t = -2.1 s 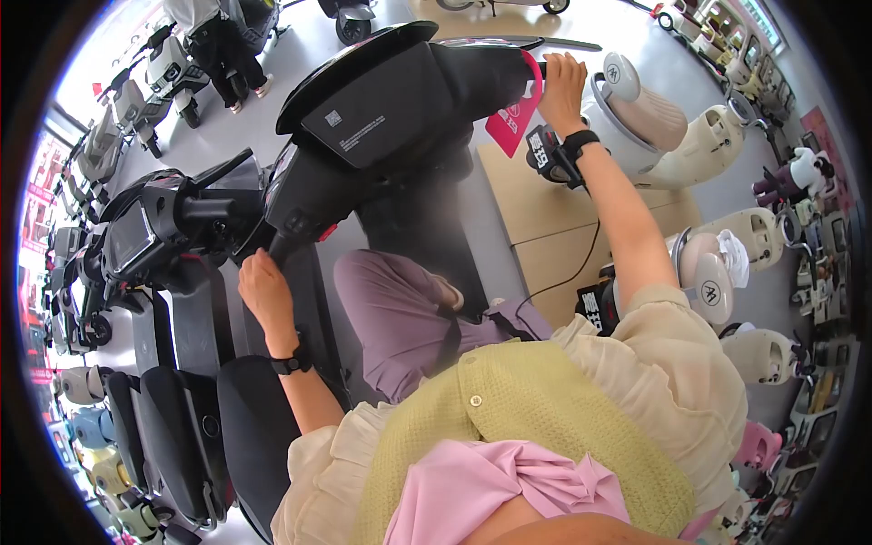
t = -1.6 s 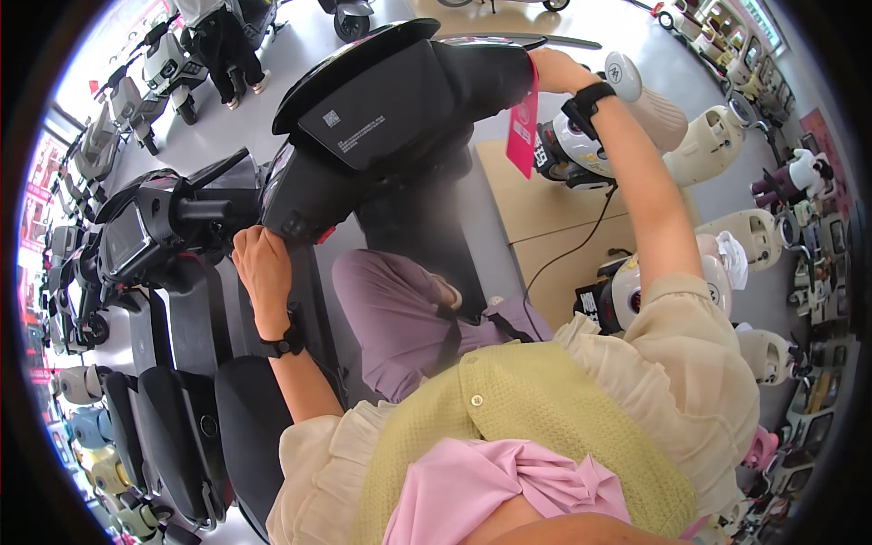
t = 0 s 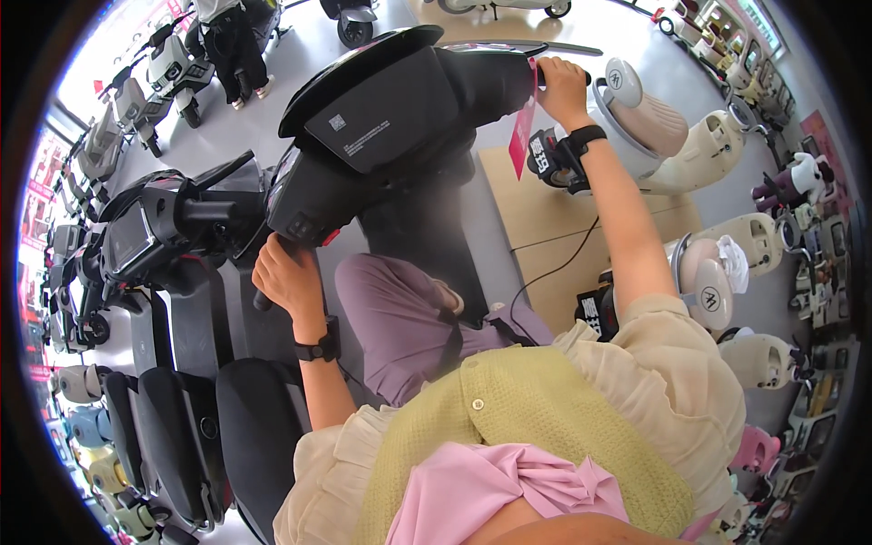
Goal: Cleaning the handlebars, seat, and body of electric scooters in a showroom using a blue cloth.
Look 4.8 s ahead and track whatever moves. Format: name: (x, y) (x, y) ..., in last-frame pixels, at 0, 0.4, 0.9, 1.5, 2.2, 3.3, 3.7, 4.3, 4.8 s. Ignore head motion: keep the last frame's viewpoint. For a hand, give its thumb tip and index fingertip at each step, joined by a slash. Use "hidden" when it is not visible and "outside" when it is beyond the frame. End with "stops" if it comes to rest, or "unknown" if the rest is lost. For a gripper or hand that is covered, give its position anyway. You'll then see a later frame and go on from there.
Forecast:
left hand: (294, 246)/(274, 232) (302, 248)/(288, 240) (300, 249)/(280, 237) (290, 243)/(274, 229) (287, 254)/(276, 243) (281, 262)/(267, 247) (275, 234)/(278, 241) (270, 229)/(284, 252) (279, 231)/(279, 242)
right hand: (537, 84)/(536, 67) (539, 97)/(532, 82) (535, 88)/(526, 72) (531, 83)/(531, 62) (541, 90)/(543, 76) (529, 93)/(536, 64) (529, 78)/(528, 67) (529, 96)/(522, 73) (532, 66)/(538, 61)

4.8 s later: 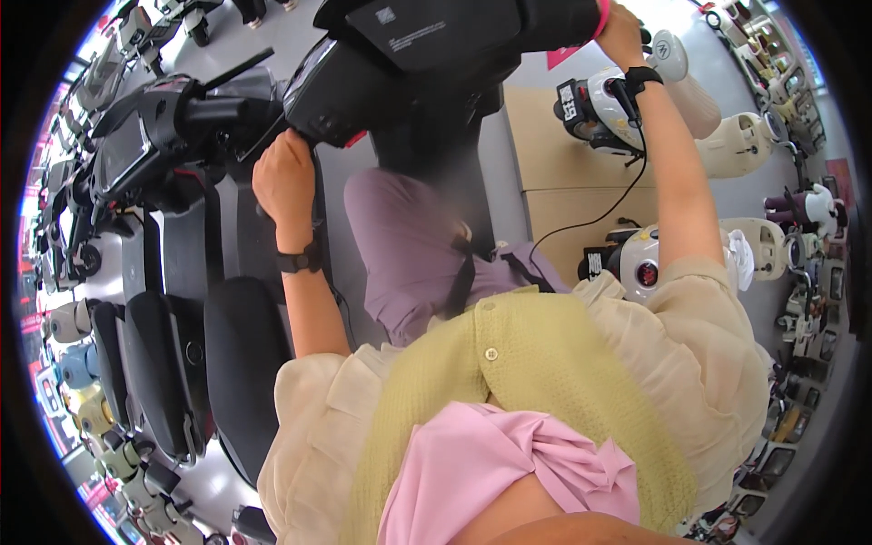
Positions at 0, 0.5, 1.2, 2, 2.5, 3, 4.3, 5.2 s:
black scooter handlebar: (433, 44) (426, 66) (422, 79) (428, 79) (428, 78) (451, 64) (429, 94) (431, 101)
left hand: (294, 132)/(292, 145) (300, 159)/(280, 162) (312, 156)/(288, 161) (284, 125)/(270, 116) (287, 142)/(274, 128) (285, 167)/(274, 150) (284, 143)/(267, 128) (267, 115)/(262, 115)
right hand: (592, 12)/(598, 9) (602, 23)/(606, 11) (599, 34)/(604, 21) (608, 61)/(614, 52) (615, 54)/(616, 39) (622, 73)/(620, 52) (602, 51)/(608, 33) (606, 55)/(600, 22)

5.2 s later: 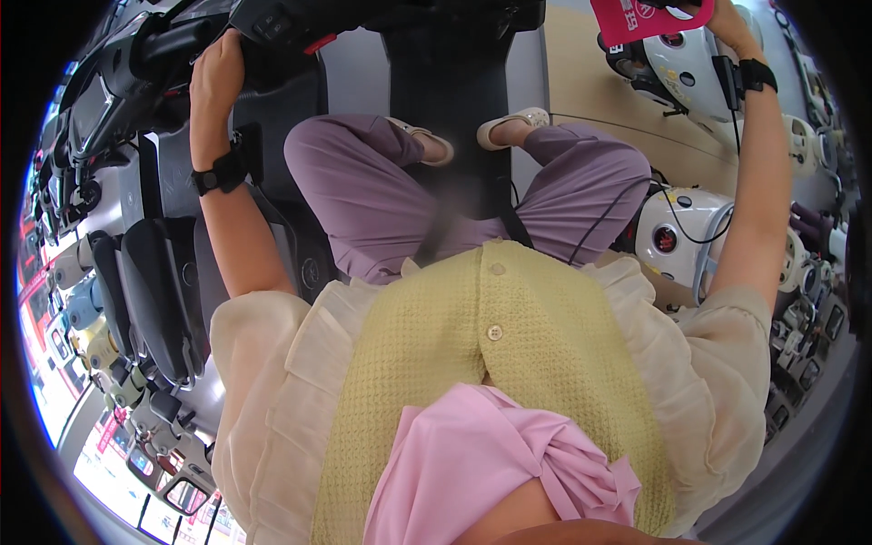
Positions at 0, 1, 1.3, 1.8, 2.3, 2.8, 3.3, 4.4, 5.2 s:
black scooter handlebar: (450, 11) outside outside outside outside outside outside outside outside
left hand: (240, 35)/(236, 35) (243, 41)/(247, 42) (244, 34)/(250, 38) (285, 60)/(254, 40) (295, 56)/(272, 52) (292, 64)/(270, 60) (272, 66)/(254, 59) (239, 37)/(258, 68) (241, 48)/(244, 52)
right hand: (684, 7)/outside (677, 18)/outside (677, 11)/outside (685, 2)/outside outside (688, 2)/outside outside outside outside

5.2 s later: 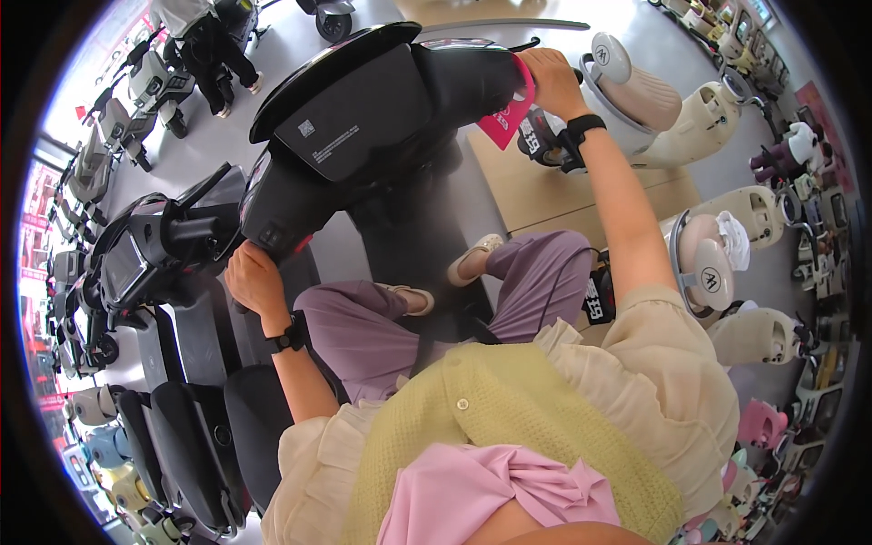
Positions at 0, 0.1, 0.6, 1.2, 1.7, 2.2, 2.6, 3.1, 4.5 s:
left hand: (246, 241)/(248, 244) (257, 252)/(246, 239) (264, 262)/(246, 254) (235, 252)/(248, 272) (248, 251)/(245, 246) (243, 236)/(252, 247) (238, 235)/(247, 252) (255, 248)/(247, 237) (272, 248)/(256, 239)
right hand: (520, 79)/(514, 57) (527, 85)/(524, 58) (541, 81)/(536, 65) (531, 91)/(539, 75) (522, 80)/(523, 62) (517, 97)/(504, 83) (511, 99)/(505, 77) (510, 73)/(511, 62) (514, 75)/(512, 61)

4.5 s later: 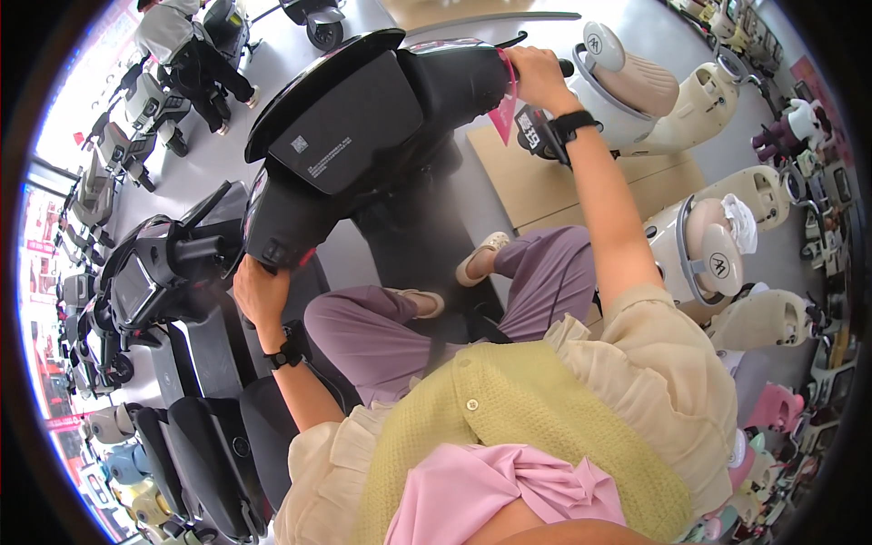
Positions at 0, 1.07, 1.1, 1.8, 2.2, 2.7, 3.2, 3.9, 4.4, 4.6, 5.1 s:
left hand: (277, 262)/(261, 254) (280, 262)/(261, 254) (281, 263)/(262, 254) (273, 264)/(255, 255) (273, 285)/(250, 273) (274, 283)/(258, 284) (271, 284)/(268, 283) (284, 269)/(254, 257) (286, 265)/(272, 259) (287, 269)/(278, 267) (281, 262)/(263, 253)
right hand: (505, 72)/(502, 59) (527, 93)/(525, 76) (533, 94)/(534, 79) (519, 73)/(517, 59) (514, 78)/(519, 54) (505, 74)/(511, 70) (503, 78)/(507, 71) (527, 91)/(520, 59) (518, 76)/(527, 66) (520, 85)/(524, 68) (518, 73)/(516, 47)

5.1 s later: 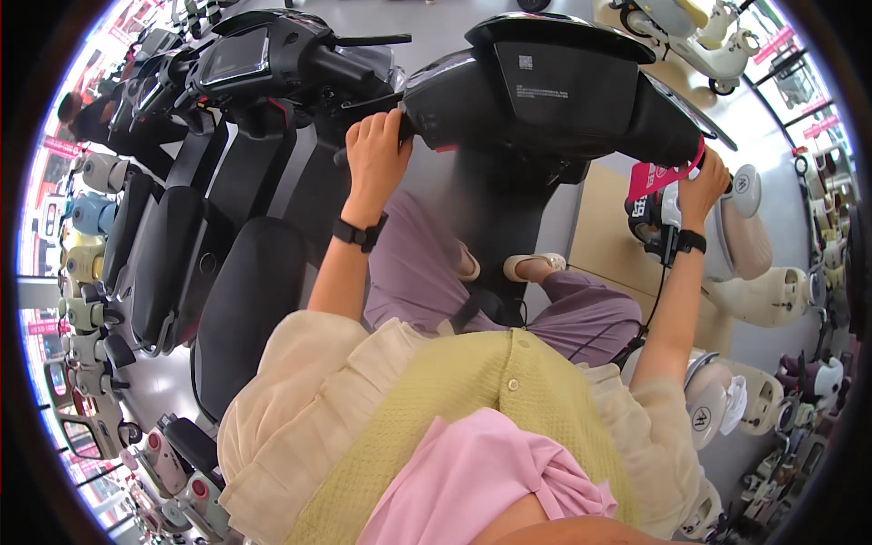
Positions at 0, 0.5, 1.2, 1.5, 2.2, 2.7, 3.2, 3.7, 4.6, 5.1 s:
blue cloth: hidden hidden hidden hidden hidden hidden outside (516, 15) (579, 43) (554, 137)
left hand: (408, 135)/(403, 114) (388, 148)/(370, 138) (390, 117)/(385, 125) (408, 112)/(406, 110) (396, 117)/(386, 117) (369, 126)/(366, 142) (398, 110)/(388, 128) (402, 111)/(392, 132) outside (528, 107)/(526, 77)
right hand: (688, 159)/(704, 141) (690, 154)/(697, 147) (688, 164)/(699, 142) (691, 169)/(704, 148) (695, 167)/(702, 149) (694, 169)/(709, 151) (727, 138)/(734, 110) (572, 56)/(573, 24) (609, 71)/(616, 42) (638, 117)/(622, 105)

